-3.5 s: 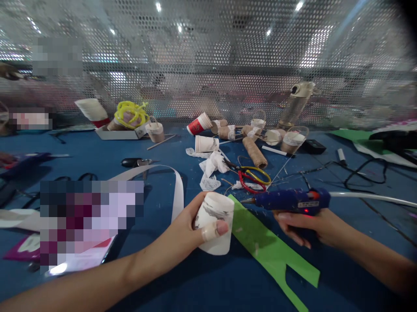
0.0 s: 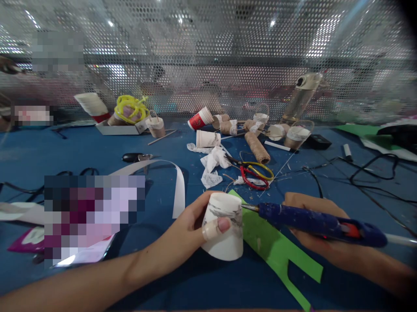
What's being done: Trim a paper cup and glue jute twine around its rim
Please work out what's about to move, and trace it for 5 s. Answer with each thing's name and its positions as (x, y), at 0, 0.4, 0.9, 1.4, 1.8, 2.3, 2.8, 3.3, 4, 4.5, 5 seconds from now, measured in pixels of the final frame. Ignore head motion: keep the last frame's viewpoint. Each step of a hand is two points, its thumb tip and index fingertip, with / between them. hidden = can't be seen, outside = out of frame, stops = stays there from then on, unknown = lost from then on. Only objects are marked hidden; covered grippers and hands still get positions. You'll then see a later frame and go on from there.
white printed paper cup: (223, 226) (224, 226) (224, 226) (223, 226) (224, 227) (223, 224) (223, 223) (203, 204) (207, 207) (208, 209) (212, 218)
blue hot glue gun: (318, 224) (318, 224) (318, 224) (318, 224) (318, 224) (316, 223) (315, 222) (280, 222) (262, 223) (267, 221) (267, 221)
red and yellow scissors: (251, 172) (251, 172) (251, 172) (251, 172) (251, 172) (251, 172) (251, 172) (251, 172) (251, 172) (249, 172) (260, 162)
left hand: (232, 221)/(235, 204) (232, 220)/(235, 204) (232, 220)/(235, 204) (234, 220)/(235, 205) (233, 219)/(235, 205) (233, 219)/(234, 205) (232, 215)/(227, 200) (195, 203)/(199, 178) (200, 204)/(204, 181) (204, 210)/(206, 183) (213, 222)/(214, 191)
right hand: (287, 222)/(299, 232) (286, 222)/(299, 231) (286, 221)/(300, 232) (289, 224)/(297, 232) (288, 221)/(298, 232) (288, 222)/(299, 231) (288, 223)/(304, 231) (279, 226)/(270, 216) (287, 229)/(261, 217) (259, 174)/(259, 171) (266, 166)/(265, 164)

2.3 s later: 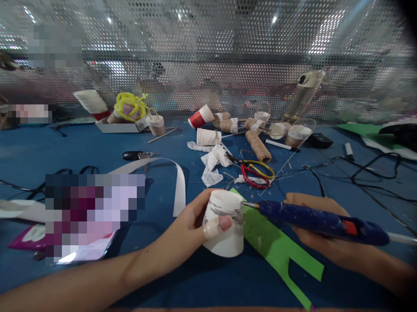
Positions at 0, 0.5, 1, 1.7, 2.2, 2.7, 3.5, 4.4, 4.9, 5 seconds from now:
white printed paper cup: (224, 223) (224, 221) (204, 202) (208, 205) (209, 208) (213, 217) stops
blue hot glue gun: (319, 222) (318, 221) (282, 220) (263, 221) (270, 222) stops
red and yellow scissors: (251, 170) (251, 170) (251, 170) (251, 170) (250, 170) (261, 160) (190, 153) stops
crumpled white tissue: (216, 157) (216, 157) (216, 157) (216, 157) (216, 157) (216, 157) (216, 157) (207, 140) (208, 132) (208, 132)
left hand: (234, 217)/(235, 203) (233, 214)/(228, 198) (196, 201)/(200, 177) (201, 202)/(205, 179) (206, 209)/(207, 182) (214, 221)/(216, 189) (213, 223)/(215, 190) (214, 217)/(216, 190) (209, 219)/(213, 188) (210, 218)/(214, 188)
right hand: (289, 221)/(301, 230) (289, 222)/(306, 230) (280, 224)/(271, 215) (288, 227)/(261, 215) (260, 173)/(260, 170) (267, 165)/(266, 163) (245, 165)/(234, 170) (202, 144)/(203, 140) (235, 171)/(232, 173) (234, 179)/(230, 180)

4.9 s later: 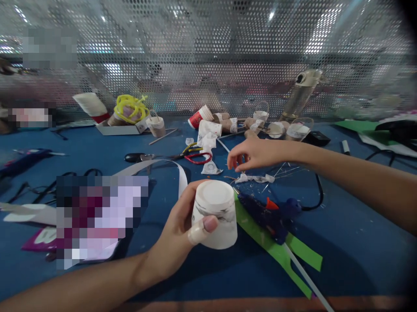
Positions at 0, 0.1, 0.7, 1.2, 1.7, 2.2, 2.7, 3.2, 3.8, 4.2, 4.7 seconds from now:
white printed paper cup: (215, 214) (216, 214) (215, 214) (217, 211) (217, 210) (215, 207) (219, 214) (225, 225) (228, 230) stops
roll of jute twine: (251, 136) (251, 136) (251, 136) (251, 136) (251, 136) (289, 140) (286, 142) stops
jute twine strand: hidden hidden (232, 173) (249, 166) (266, 163) (372, 58) (254, 188) (253, 208) (250, 206) (250, 206) (251, 212)
left hand: (214, 217)/(216, 188) (215, 217)/(217, 188) (214, 214)/(217, 187) (218, 210)/(219, 187) (218, 206)/(219, 187) (214, 200)/(216, 185) (213, 200)/(217, 180) (221, 211)/(226, 196) (228, 219)/(231, 200) (230, 222)/(232, 201) (230, 228)/(234, 202)
right hand: (236, 171)/(233, 173) (235, 178)/(232, 180) (232, 171)/(232, 172) (257, 167)/(252, 161) (274, 165)/(268, 157) unknown

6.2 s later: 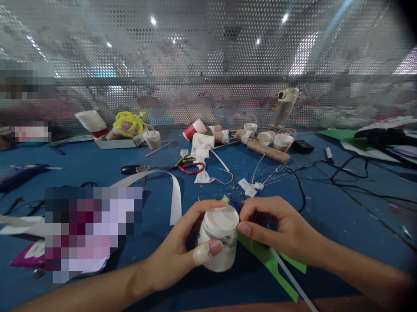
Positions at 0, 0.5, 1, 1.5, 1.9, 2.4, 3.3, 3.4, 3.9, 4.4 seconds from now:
right hand: (236, 237)/(244, 238) (239, 230)/(245, 236) (242, 223)/(242, 220) (241, 227)/(239, 222) (240, 228)/(240, 225) (240, 233)/(237, 223) (240, 227)/(236, 227) (241, 228)/(236, 227) (239, 229)/(237, 230) (241, 226)/(239, 227)

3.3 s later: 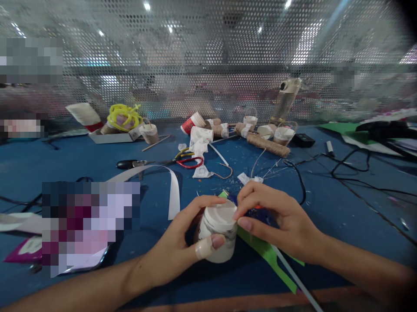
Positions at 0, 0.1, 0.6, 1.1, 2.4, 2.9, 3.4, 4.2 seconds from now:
right hand: (239, 222)/(234, 221) (239, 223)/(235, 222) (238, 224)/(236, 225) (240, 221)/(238, 222) (243, 226)/(241, 229) (242, 224)/(240, 225) (242, 228)/(237, 227) (243, 224)/(242, 228)

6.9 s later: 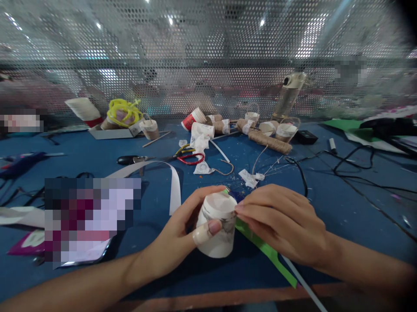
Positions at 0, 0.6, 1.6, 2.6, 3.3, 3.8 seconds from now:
white printed paper cup: (216, 225) (207, 220) (205, 219) (209, 209) (211, 211) (212, 212)
blue hot glue gun: (239, 198) (239, 198) hidden (276, 201) (271, 206) (272, 211)
jute twine strand: (235, 211) (249, 193) (230, 210) stops
left hand: (221, 222)/(225, 192) (201, 204)/(209, 182) (207, 213)/(212, 183) (216, 212)/(214, 184) (219, 213)/(218, 188) (220, 214)/(218, 188)
right hand: (245, 217)/(239, 216) (260, 206)/(276, 222) unknown

